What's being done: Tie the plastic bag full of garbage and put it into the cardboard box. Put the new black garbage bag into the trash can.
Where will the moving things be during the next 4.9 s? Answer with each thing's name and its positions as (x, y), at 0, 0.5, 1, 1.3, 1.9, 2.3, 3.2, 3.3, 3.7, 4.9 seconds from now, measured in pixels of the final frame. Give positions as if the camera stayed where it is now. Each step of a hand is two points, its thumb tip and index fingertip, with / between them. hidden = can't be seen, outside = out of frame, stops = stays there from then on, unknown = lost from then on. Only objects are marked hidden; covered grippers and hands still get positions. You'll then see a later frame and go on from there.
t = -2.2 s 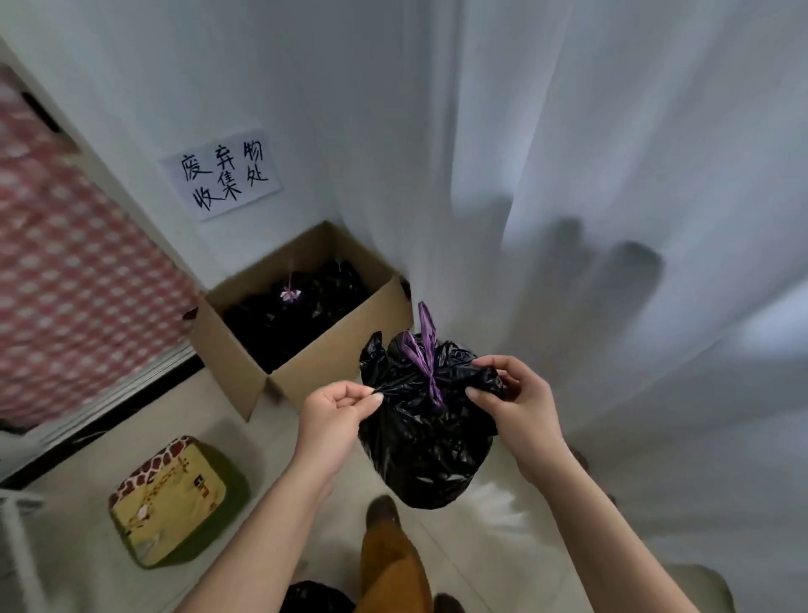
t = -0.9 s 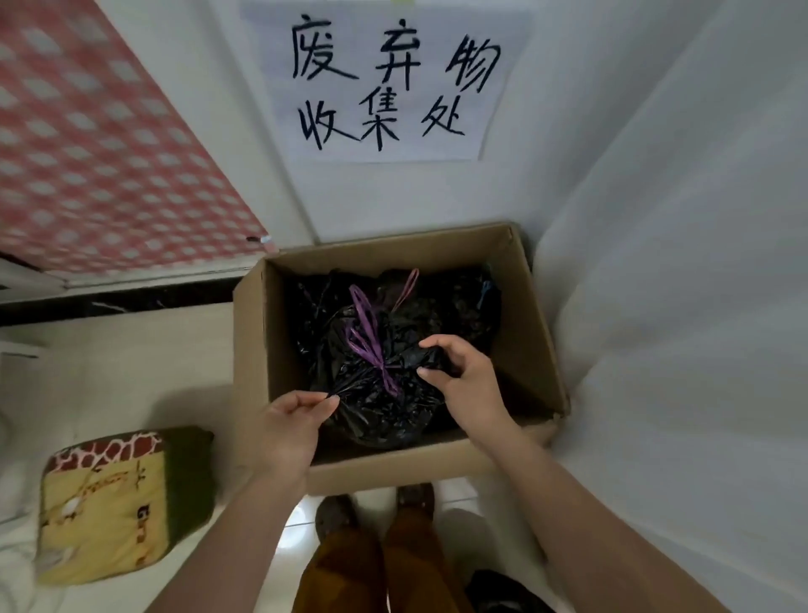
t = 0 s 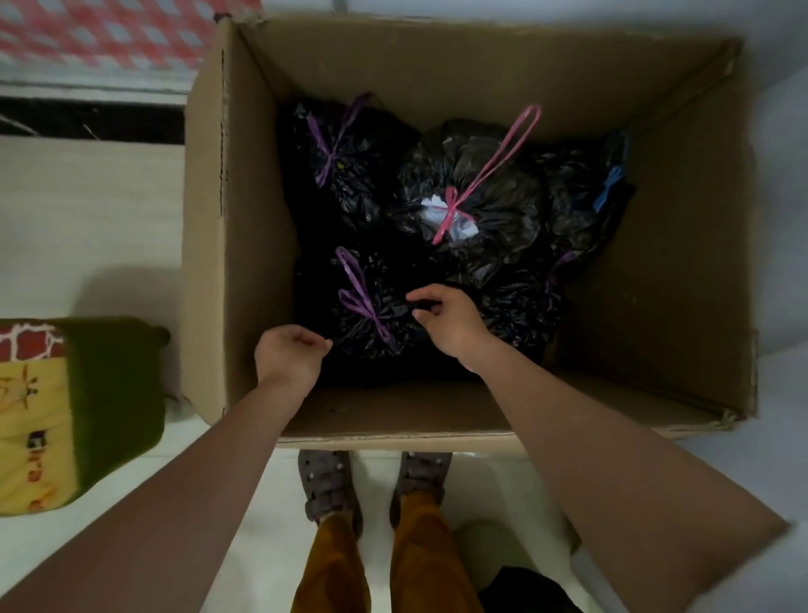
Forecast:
full black garbage bag with purple drawstring: (372, 319) (360, 308) (360, 308) (360, 308) hidden hidden hidden hidden hidden hidden
left hand: (329, 339)/(329, 346) (336, 364)/(289, 284) outside unknown
right hand: (413, 309)/(403, 296) (404, 348)/(425, 258) (170, 575)/(99, 390) unknown

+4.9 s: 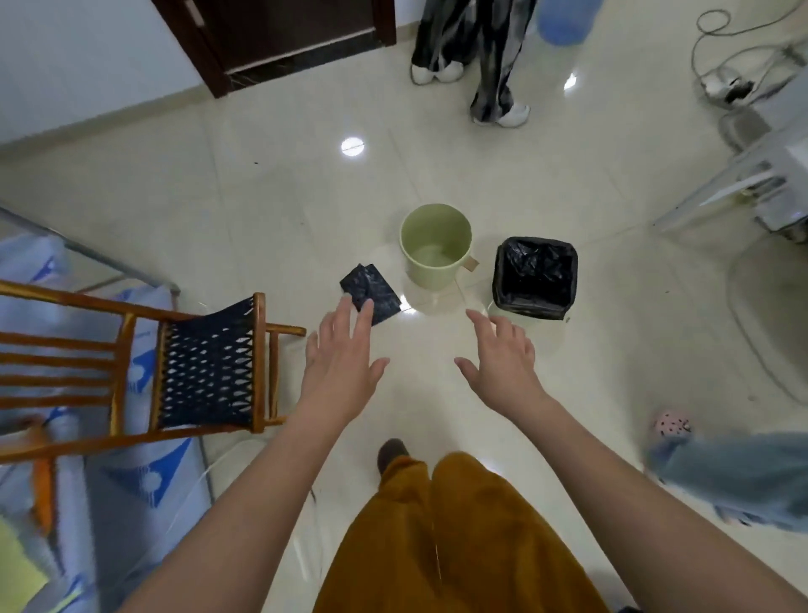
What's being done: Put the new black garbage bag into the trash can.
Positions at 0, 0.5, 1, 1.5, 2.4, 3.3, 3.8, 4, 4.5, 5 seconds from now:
new black garbage bag: (371, 291) (371, 291) (366, 289) (362, 267) (379, 230) (401, 242) (409, 247) (415, 239) (423, 236) (403, 233)
left hand: (387, 349)/(365, 295) (354, 267)/(338, 239) (356, 303)/(348, 283) (351, 288)/(345, 267) (373, 230)/(372, 221) (394, 230)/(390, 223) (388, 237)/(389, 234) (384, 231)/(382, 236) (371, 226)/(371, 229) (383, 224)/(383, 234)
right hand: (459, 354)/(474, 308) (384, 267)/(394, 247) (375, 305)/(378, 292) (375, 289)/(376, 279) (414, 223)/(414, 219) (428, 237)/(427, 234) (445, 241)/(444, 240) (450, 237)/(449, 238) (463, 243)/(460, 242) (449, 242)/(461, 240)

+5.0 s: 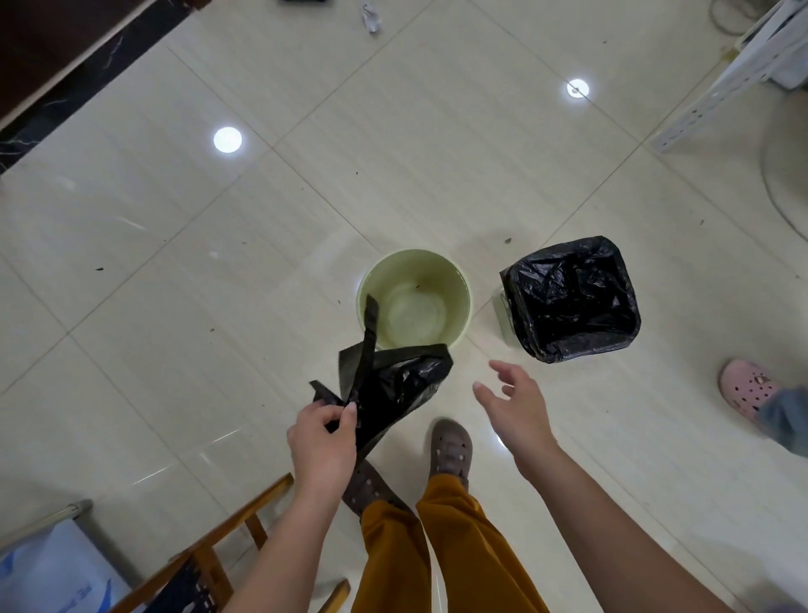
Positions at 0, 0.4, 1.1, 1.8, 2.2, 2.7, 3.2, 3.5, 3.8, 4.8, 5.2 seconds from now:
new black garbage bag: (385, 386) (379, 384) (414, 408) (433, 332) (402, 322) (413, 328) (418, 336) (412, 336) (402, 345) (409, 350) (408, 350)
left hand: (348, 400)/(355, 415) (404, 418)/(402, 416) (369, 403)/(339, 330) (391, 362)/(394, 361) (387, 328)/(392, 328) (390, 352)/(393, 337) (409, 367)/(410, 369) (421, 356)/(408, 367) (426, 352)/(405, 364) (371, 351)/(356, 362) (364, 345)/(365, 349)
right hand: (475, 379)/(488, 358) (399, 392)/(415, 367) (455, 431)/(439, 430) (419, 427)/(442, 394) (386, 366)/(417, 337) (420, 340)/(423, 330) (442, 325)/(459, 303) (412, 367)/(425, 351) (414, 376)/(420, 361) (456, 351)/(455, 347) (455, 352)/(453, 349)

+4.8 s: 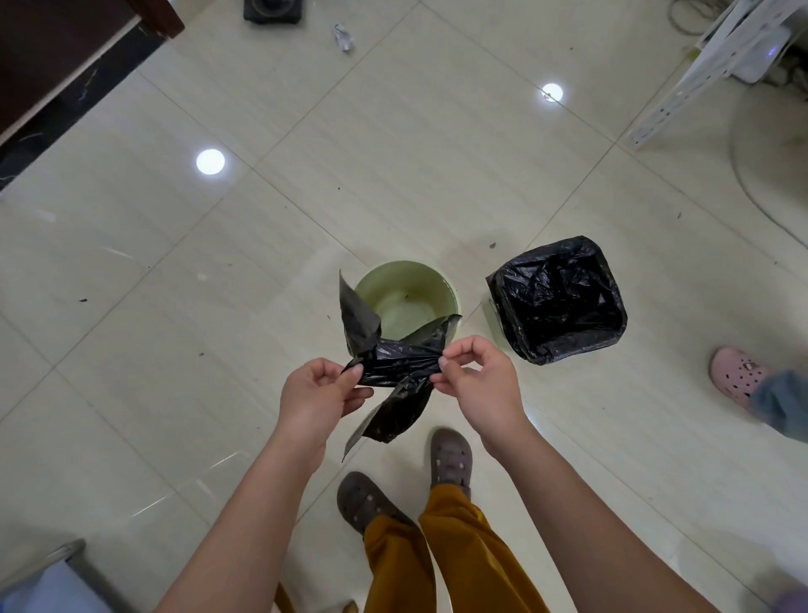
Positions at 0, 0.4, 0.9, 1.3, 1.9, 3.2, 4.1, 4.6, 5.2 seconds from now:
new black garbage bag: (396, 364) (395, 364) (390, 376) (385, 403) (419, 337) (416, 346) (408, 318) (397, 302) (398, 316)
left hand: (358, 367)/(344, 380) (350, 362)/(352, 366) (343, 393)/(353, 361) (319, 400)/(317, 382) (390, 382)/(390, 379) (330, 362)/(332, 342) (346, 326)/(351, 314) (342, 301)/(349, 287) (329, 321)/(343, 299)
right hand: (443, 361)/(441, 357) (443, 363)/(440, 359) (457, 348)/(508, 354) (452, 376)/(467, 362) (398, 399)/(390, 380) (499, 346)/(494, 334) (451, 330)/(455, 314) (438, 306)/(446, 295) (461, 327)/(461, 318)

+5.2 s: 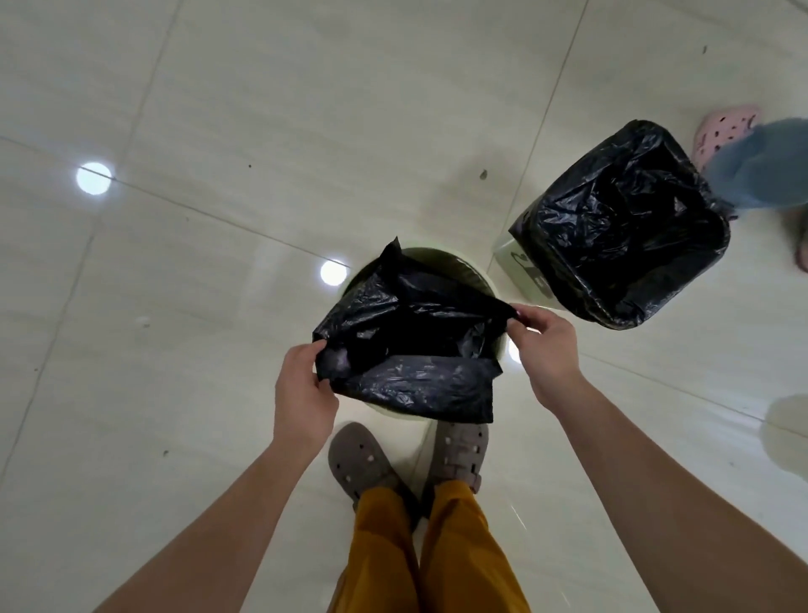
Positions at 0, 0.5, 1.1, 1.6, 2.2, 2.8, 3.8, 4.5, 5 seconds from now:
left hand: (315, 386)/(322, 343) (348, 360)/(363, 322) (359, 327)/(362, 275) (346, 306)/(352, 255) (356, 307)/(349, 273) (377, 364)/(377, 376) (375, 418)/(364, 405) (374, 411)/(359, 399) (352, 346)/(335, 332)
right hand: (511, 321)/(506, 308) (522, 316)/(504, 300) (486, 306)/(502, 281) (479, 280)/(488, 248) (474, 289)/(473, 268) (480, 343)/(512, 335) (491, 394)/(491, 379) (487, 396)/(488, 369) (480, 354)/(499, 317)

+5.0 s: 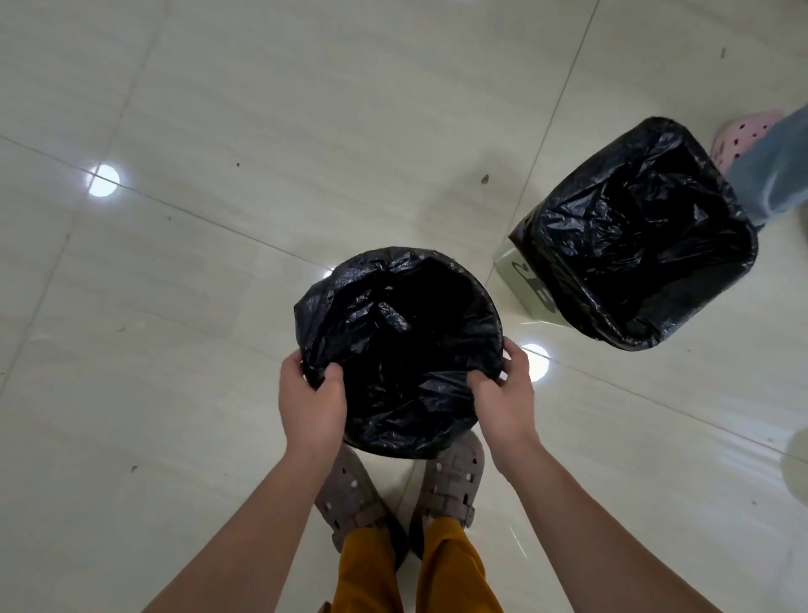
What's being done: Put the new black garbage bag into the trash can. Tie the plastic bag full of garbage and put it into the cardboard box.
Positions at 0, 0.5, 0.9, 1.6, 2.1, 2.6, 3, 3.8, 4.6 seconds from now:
left hand: (328, 362)/(311, 345) (327, 352)/(300, 332) (327, 317)/(310, 300) (328, 293)/(318, 264) (333, 309)/(328, 277) (376, 346)/(345, 271) (429, 365)/(419, 252) unknown
right hand: (473, 375)/(495, 334) (470, 369)/(500, 324) (461, 331)/(499, 300) (468, 363)/(503, 319) (457, 360)/(503, 314) (458, 366)/(527, 314) (520, 378)/(640, 304) unknown

